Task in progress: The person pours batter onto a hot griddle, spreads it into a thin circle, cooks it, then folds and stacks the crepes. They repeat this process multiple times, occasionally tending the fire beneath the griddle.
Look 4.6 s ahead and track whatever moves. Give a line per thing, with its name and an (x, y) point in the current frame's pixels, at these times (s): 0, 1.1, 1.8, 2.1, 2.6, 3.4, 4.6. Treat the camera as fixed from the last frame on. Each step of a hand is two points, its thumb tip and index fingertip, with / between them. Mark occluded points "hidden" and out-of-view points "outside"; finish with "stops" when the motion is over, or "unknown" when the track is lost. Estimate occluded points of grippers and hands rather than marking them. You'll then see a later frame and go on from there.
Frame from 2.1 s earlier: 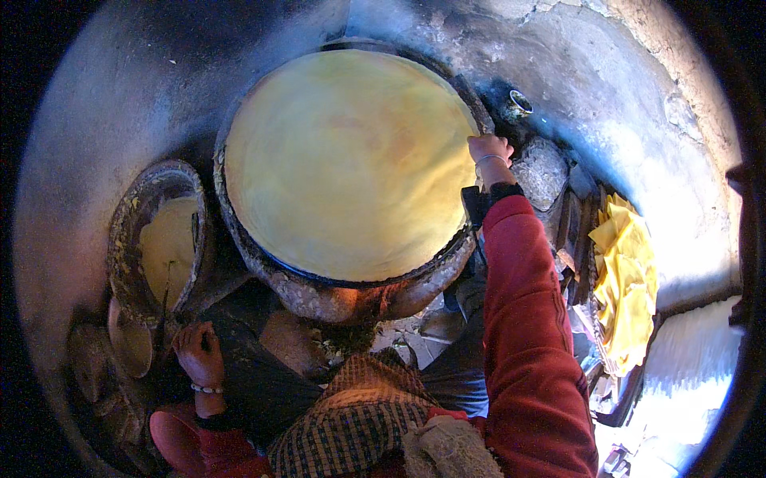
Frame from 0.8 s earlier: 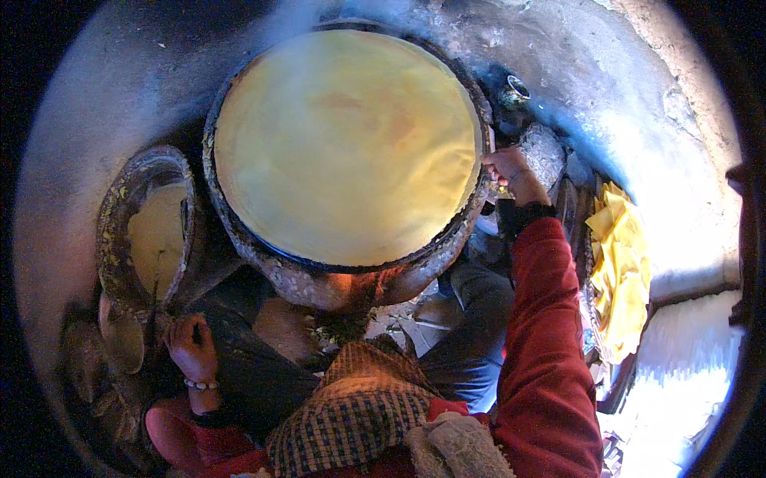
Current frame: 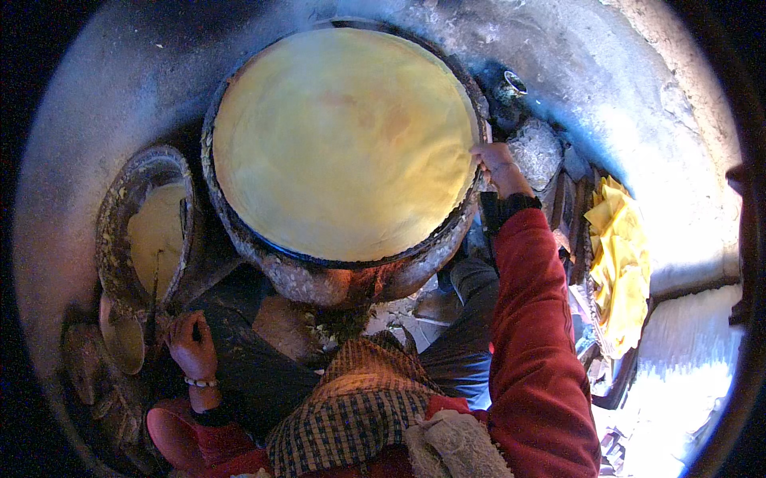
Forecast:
soft yellow crepe: (345, 143) (346, 140) (329, 143) (263, 165) (273, 198) (298, 189) (350, 140)
left hand: (199, 319)/(197, 314) (203, 321)/(200, 316) (184, 135)/(215, 141) (162, 170)/(210, 152) (180, 193)/(185, 181) (41, 167)/(60, 132) (258, 195)/(258, 195)
right hand: (472, 150)/(476, 158) (467, 157)/(468, 154) (372, 115)/(368, 97) (350, 259)/(319, 230) (429, 247)/(411, 216) (647, 125)/(605, 88) (475, 186)/(466, 171)

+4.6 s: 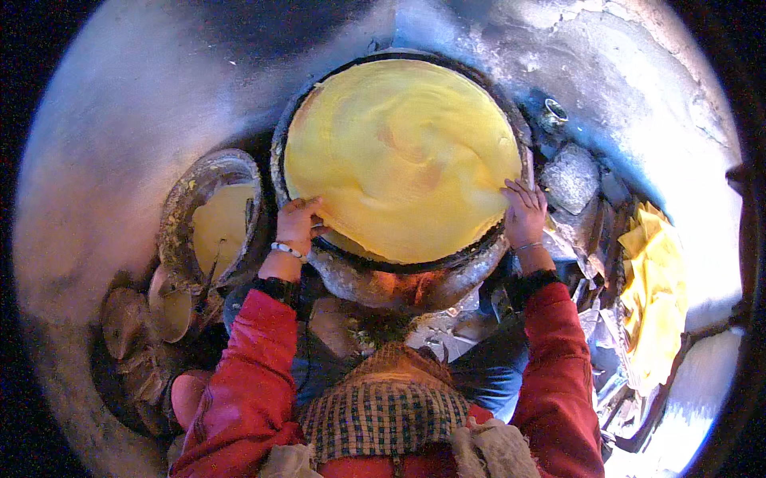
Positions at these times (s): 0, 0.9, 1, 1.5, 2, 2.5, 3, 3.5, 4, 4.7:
soft yellow crepe: (402, 160) (399, 165) (399, 165) (399, 165) (400, 166) (400, 165) (400, 164) (393, 168) (394, 170) (413, 180)
left hand: (319, 199)/(318, 200) (284, 261)/(286, 257) (289, 263)/(291, 259) (309, 236)/(309, 234) (316, 216)/(314, 220) (318, 212)/(313, 214) (311, 211)/(307, 208) (307, 210)/(304, 204) (315, 198)/(315, 198) (242, 188)/(250, 174)
right hand: (513, 207)/(505, 192) (517, 278)/(527, 262) (517, 278)/(528, 263) (512, 279)/(520, 268) (510, 280)/(516, 269) (510, 278)/(515, 270) (503, 123)/(503, 120) (490, 101)/(499, 98) (477, 102)/(489, 100) (594, 107)/(579, 108)

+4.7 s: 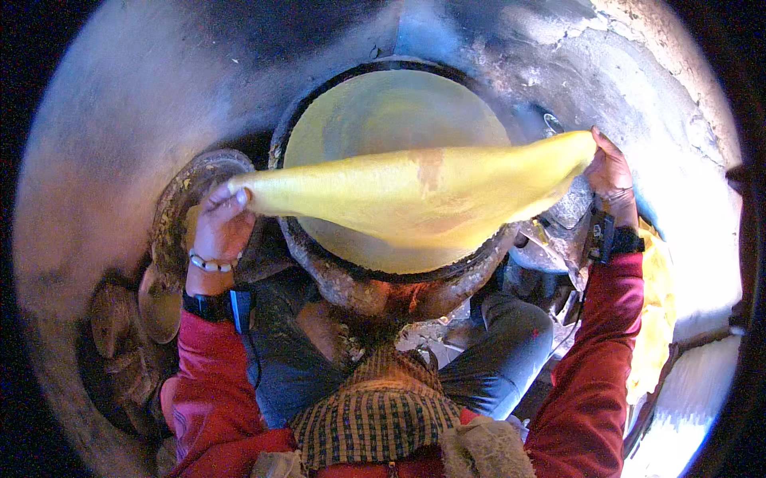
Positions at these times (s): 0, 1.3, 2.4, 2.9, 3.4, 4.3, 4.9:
soft yellow crepe: (413, 191) (412, 162) (382, 161) (372, 153) (366, 163) stops
left hand: (243, 193)/(252, 179) (326, 216)/(305, 186) (439, 245)/(422, 199) (411, 274)/(410, 252) (323, 227)/(325, 213) (305, 201)/(301, 198) (313, 223)/(312, 221)
right hand: (595, 127)/(580, 127) (527, 188)/(523, 189) (436, 108)/(445, 99) (316, 204)/(322, 191) (412, 236)/(415, 192) (415, 208)/(428, 194) (429, 212)/(433, 191)

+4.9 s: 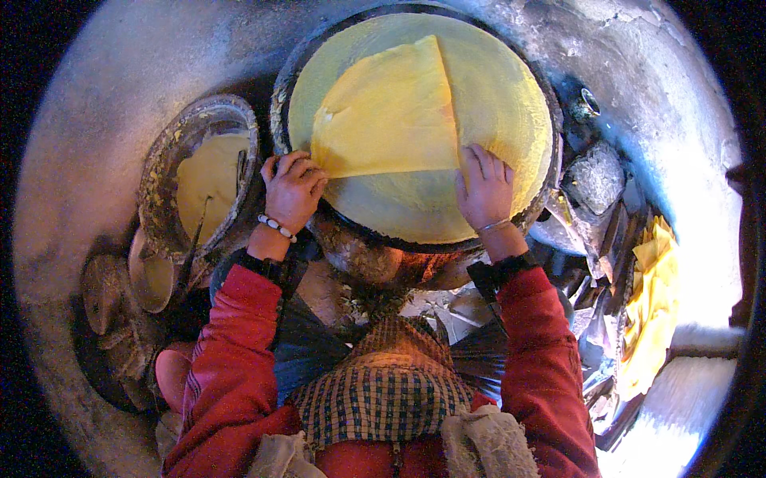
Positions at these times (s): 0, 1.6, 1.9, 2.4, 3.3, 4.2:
soft yellow crepe: (389, 114) (492, 73) (576, 181) (714, 308) (658, 345) (654, 312)
left hand: (322, 179)/(322, 176) (506, 1)/outside unknown
right hand: (458, 176)/(465, 152) (494, 203)/(546, 166) (636, 289)/(632, 269) (719, 363)/(721, 354) (643, 392)/(647, 384) (663, 353)/(672, 342)

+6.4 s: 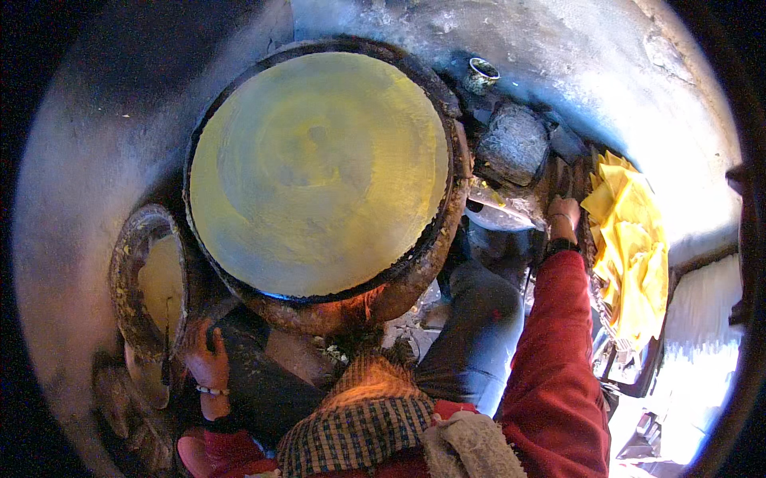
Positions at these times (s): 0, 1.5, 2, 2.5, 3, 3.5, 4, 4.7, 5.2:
dark metal scraper knife: hidden (480, 191) (469, 182) (466, 150) (456, 96) (400, 51) (270, 57) (228, 283) (575, 180)
left hand: (214, 331)/(207, 322) (213, 328)/(209, 321) (213, 329)/(209, 322) (213, 333)/(209, 325) (210, 338)/(207, 330) (206, 342)/(203, 333) (204, 345)/(199, 334) (204, 343)/(200, 333) (204, 329)/(204, 322)
right hand: (550, 203)/(558, 209) (472, 209)/(485, 203) (469, 196)/(481, 198) (469, 161)/(480, 160) (461, 104)/(461, 97) (402, 50)/(398, 50) (282, 48)/(279, 49) (228, 253)/(229, 258) (555, 178)/(559, 184)

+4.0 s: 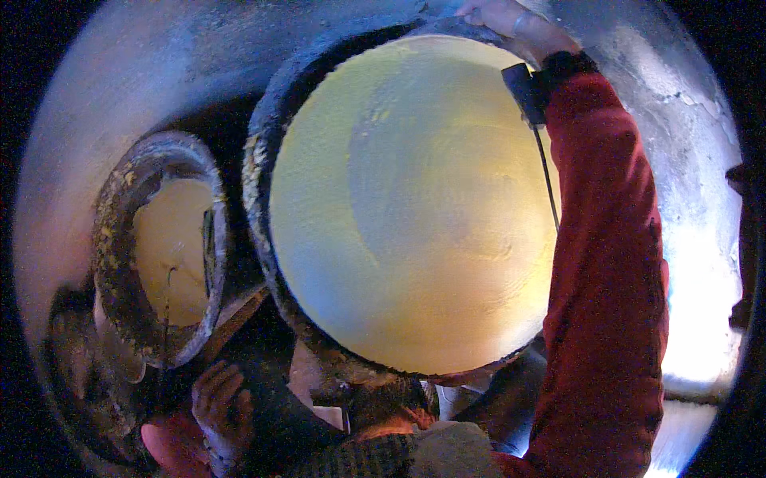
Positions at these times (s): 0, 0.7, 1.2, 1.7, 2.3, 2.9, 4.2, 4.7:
pale yellow-green crepe: (419, 203) (419, 203) (419, 203) (419, 203) (419, 203) (442, 201) (482, 205) (530, 228)
dark metal scraper knife: (443, 23) (304, 329) (632, 310) hidden hidden hidden hidden hidden
left hand: (242, 393)/(238, 380) (239, 386)/(237, 376) (242, 368)/(243, 358) (300, 283)/(312, 266) (379, 34)/(383, 20) (416, 50)/(407, 35) (411, 40)/(403, 39) (281, 108)/(284, 86)
right hand: (466, 23)/(459, 21) (321, 291)/(313, 292) (621, 303)/(619, 306) (615, 298)/(630, 287) (629, 301)/(642, 290) (601, 164)/(603, 156) (664, 205)/(659, 199) (713, 338)/(710, 331)

